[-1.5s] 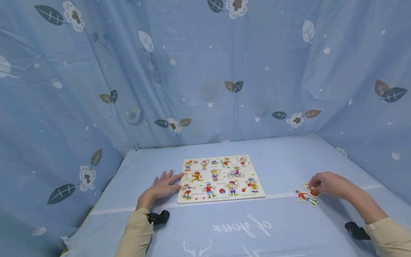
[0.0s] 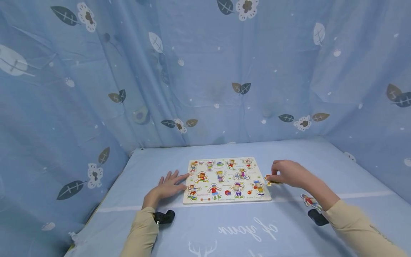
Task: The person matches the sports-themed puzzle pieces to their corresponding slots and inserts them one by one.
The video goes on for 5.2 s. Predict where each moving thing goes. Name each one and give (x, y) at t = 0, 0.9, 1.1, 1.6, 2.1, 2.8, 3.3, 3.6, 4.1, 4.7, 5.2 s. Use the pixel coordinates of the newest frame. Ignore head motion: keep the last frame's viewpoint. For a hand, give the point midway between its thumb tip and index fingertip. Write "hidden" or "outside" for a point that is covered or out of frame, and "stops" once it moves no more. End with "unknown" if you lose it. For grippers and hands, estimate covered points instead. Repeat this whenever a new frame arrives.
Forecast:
puzzle piece of running child in orange and yellow: (268, 180) (207, 173) (202, 178) stops
right hand: (269, 181) (208, 175) (202, 176) (203, 179) (201, 177) (200, 174) (214, 173) (233, 173) (275, 182) (309, 201) (312, 205)

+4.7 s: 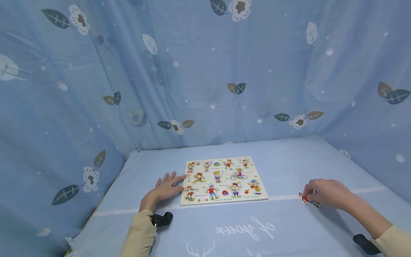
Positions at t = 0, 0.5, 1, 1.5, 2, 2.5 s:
puzzle piece of skater in red shirt and blue trousers: (308, 200) (308, 200) (306, 199) (257, 187) (218, 192) (212, 192)
right hand: (305, 200) (308, 204) (303, 201) (254, 187) (215, 191) (209, 195)

